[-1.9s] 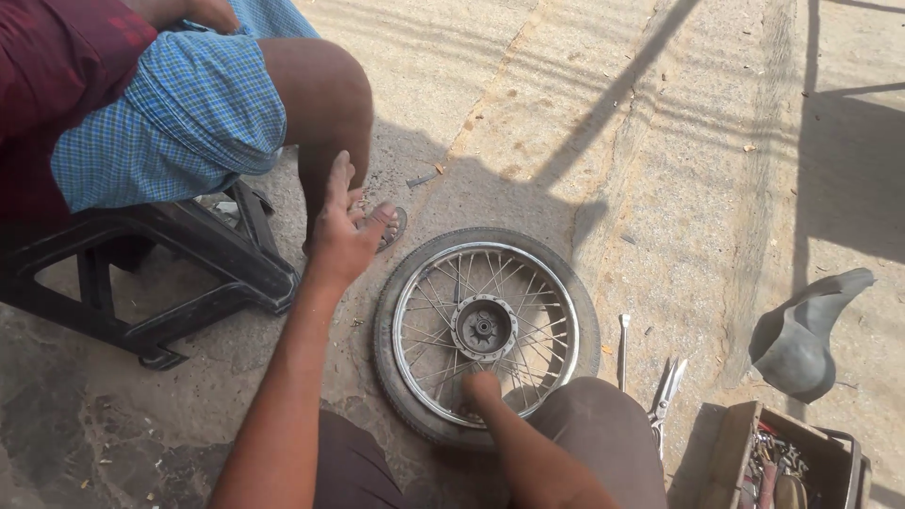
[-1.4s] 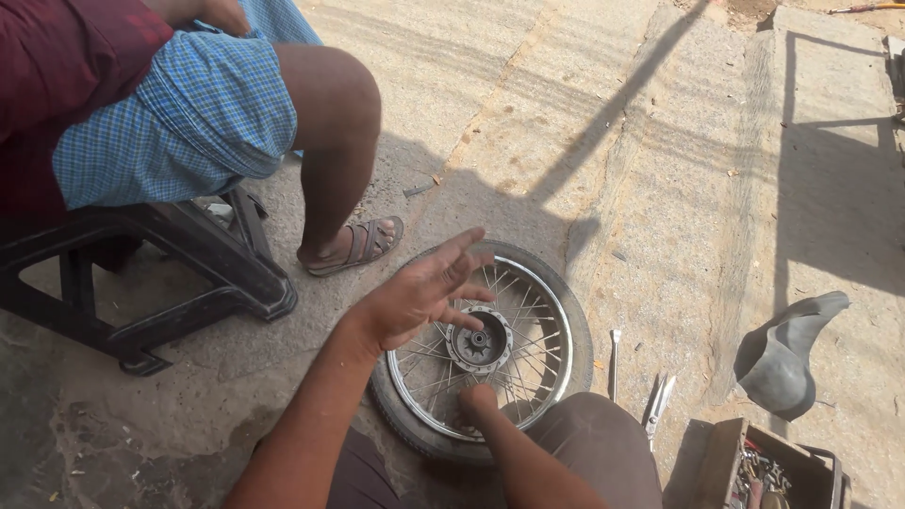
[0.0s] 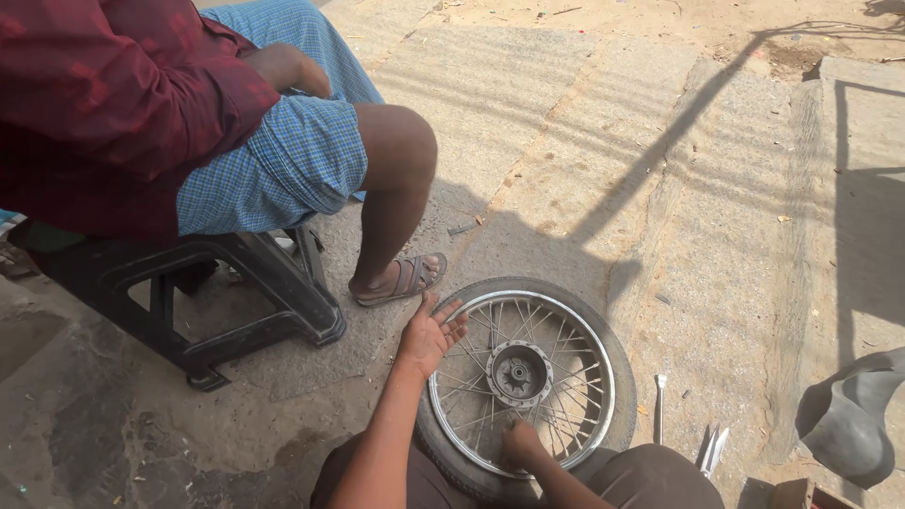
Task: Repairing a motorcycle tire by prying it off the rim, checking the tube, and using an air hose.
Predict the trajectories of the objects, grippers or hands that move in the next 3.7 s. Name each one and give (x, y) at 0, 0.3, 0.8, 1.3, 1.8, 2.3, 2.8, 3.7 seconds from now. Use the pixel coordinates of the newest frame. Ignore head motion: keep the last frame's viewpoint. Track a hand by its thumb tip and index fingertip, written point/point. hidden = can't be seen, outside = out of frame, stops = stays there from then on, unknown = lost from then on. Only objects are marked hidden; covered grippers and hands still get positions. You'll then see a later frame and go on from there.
left hand: (425, 291)/(438, 291) (404, 288)/(426, 284) (395, 292)/(421, 297) (426, 299)/(428, 317) (441, 303)/(437, 317) (433, 432)/(441, 451) unknown
right hand: (503, 443)/(513, 437) (580, 388)/(583, 396) (671, 443)/(687, 452) (572, 371)/(571, 368) (495, 467)/(501, 453) (554, 439)/(557, 444) outside outside

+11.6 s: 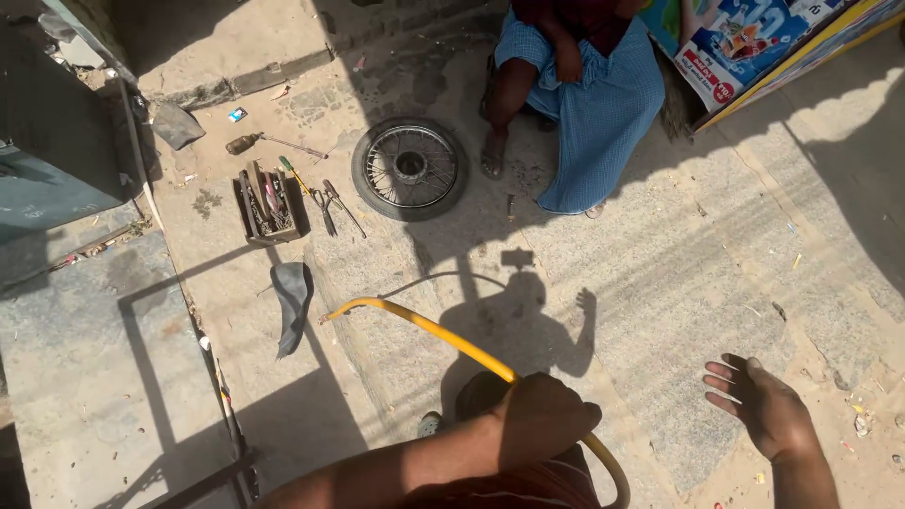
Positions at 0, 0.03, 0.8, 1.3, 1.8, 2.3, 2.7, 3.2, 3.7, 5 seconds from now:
yellow air hose with metal nozzle: (460, 344) (468, 328) (479, 48) (460, 66) (375, 19) (343, 118) (400, 156) (422, 168) (420, 181) (421, 186)
left hand: (575, 423)/(571, 418) (578, 409)/(574, 403) (439, 32)/outside outside outside (361, 62)/(364, 63) (379, 115)/(398, 139) (385, 126)/(399, 146) stops
right hand: (756, 367)/(725, 367) (696, 330)/(662, 336) (491, 13)/(494, 22) (470, 104)/(484, 118) (390, 18)/(390, 18) (351, 107)/(356, 101) (406, 151)/(400, 148) (428, 164)/(420, 160) (425, 175)/(419, 171) (424, 173)/(419, 169)

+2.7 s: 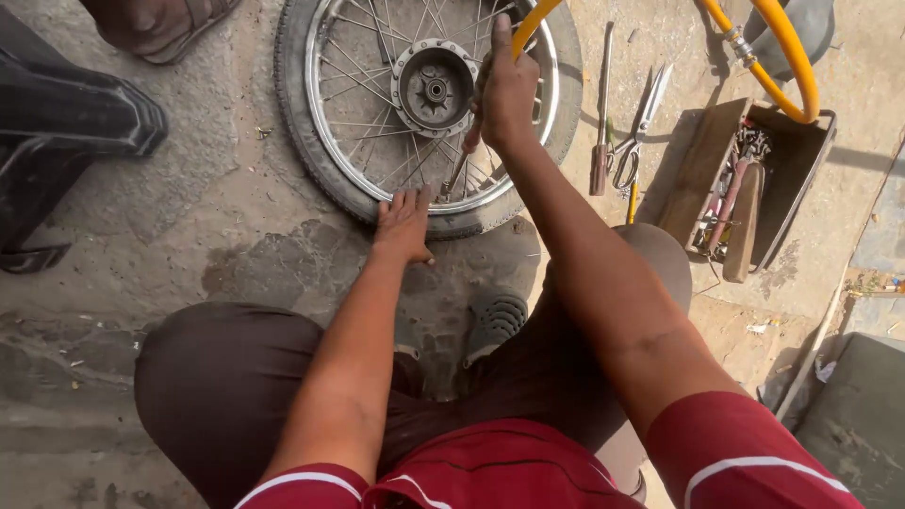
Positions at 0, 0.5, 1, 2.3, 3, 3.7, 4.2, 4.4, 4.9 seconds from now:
yellow air hose with metal nozzle: (537, 17) (446, 30) (455, 31) (470, 2) (461, 15) (451, 49) (450, 54) (666, 85) (668, 84)
left hand: (437, 261)/(431, 182) (428, 243)/(431, 177) (426, 239)/(434, 187) stops
right hand: (508, 22)/(498, 76) (423, 29)/(430, 70) (433, 39)/(436, 69) (433, 45)/(434, 73) (432, 47)/(432, 73) (434, 47)/(435, 70) stops

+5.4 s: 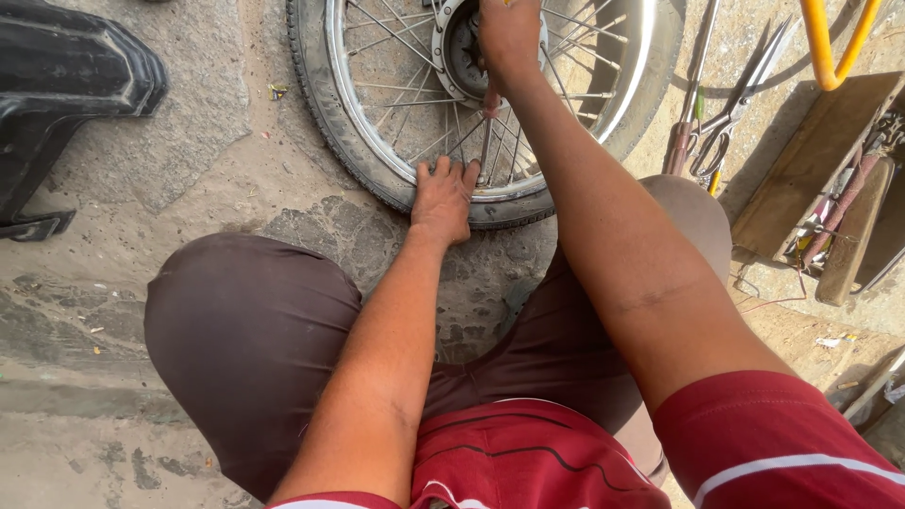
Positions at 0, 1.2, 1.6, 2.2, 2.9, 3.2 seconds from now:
yellow air hose with metal nozzle: (820, 49) outside outside outside outside outside
left hand: (454, 222)/(470, 161) (453, 226)/(469, 163) (453, 226)/(466, 165) (453, 228)/(465, 160) (488, 182)/(469, 170) (462, 213)/(462, 155)
right hand: outside outside/(486, 13) outside/(479, 17) outside/(475, 12) outside outside/(718, 12)

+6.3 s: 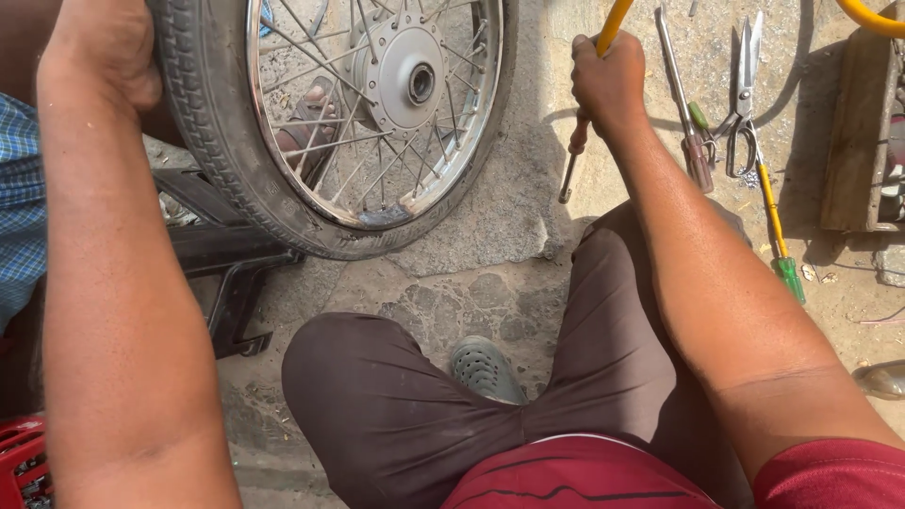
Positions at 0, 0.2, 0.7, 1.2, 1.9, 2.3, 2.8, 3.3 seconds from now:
spoked motorcycle wheel with tire: (361, 78) (344, 99) (415, 114) (501, 64) (484, 117) (487, 131) stops
yellow air hose with metal nozzle: (617, 20) (608, 24) (567, 30) outside outside stops
small green-handled valve tool: (699, 119) (699, 119) (699, 119) (699, 119) (699, 119) (725, 97) (496, 187) (499, 194)
left hand: outside (177, 26)/(254, 28) (310, 160)/(367, 112) (480, 234)/(499, 119) (470, 262)/(507, 225) (471, 238)/(478, 218) (479, 231)/(489, 217) (484, 228)/(489, 217)
right hand: (577, 39)/(577, 57) (565, 64)/(565, 77) (466, 175)/(462, 177) (774, 84)/(791, 73) (747, 117)/(750, 104) (707, 108)/(724, 89) (494, 190)/(493, 175) (493, 199)/(504, 179)

